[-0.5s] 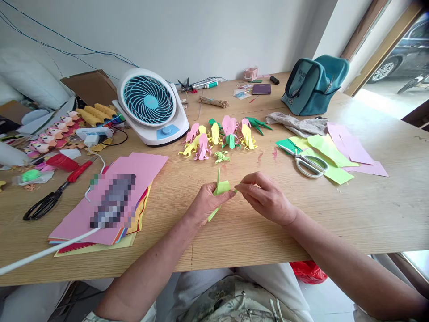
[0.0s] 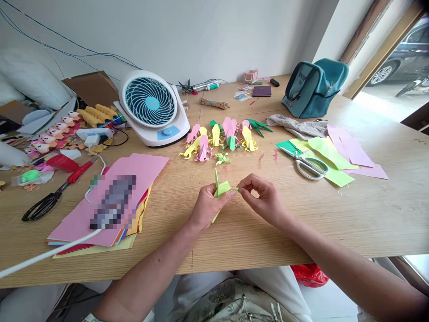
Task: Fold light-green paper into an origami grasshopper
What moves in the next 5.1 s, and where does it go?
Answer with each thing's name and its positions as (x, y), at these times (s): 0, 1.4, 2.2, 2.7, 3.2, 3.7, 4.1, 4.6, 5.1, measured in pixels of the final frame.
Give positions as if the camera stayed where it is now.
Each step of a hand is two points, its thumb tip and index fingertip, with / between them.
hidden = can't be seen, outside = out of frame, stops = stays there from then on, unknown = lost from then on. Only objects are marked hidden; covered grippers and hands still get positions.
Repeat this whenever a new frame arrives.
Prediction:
light-green folded paper grasshopper: (223, 189) (224, 189) (230, 183) (228, 181) (229, 182) (231, 186) (232, 188) (235, 189) (241, 192)
left hand: (238, 191)/(226, 199) (237, 191)/(227, 198) (233, 188)/(230, 196) (231, 185)/(230, 192) (235, 186)/(232, 192) (241, 191)/(239, 193) (234, 186)/(230, 185) (233, 186)/(226, 189) (231, 186)/(234, 186)
right hand: (240, 189)/(240, 192) (236, 188)/(239, 190) (240, 180)/(244, 186) (239, 181)/(238, 183) (240, 178)/(238, 188) (236, 185)/(239, 190) (236, 184)/(239, 189) (231, 190)/(235, 189) (235, 188)/(235, 192)

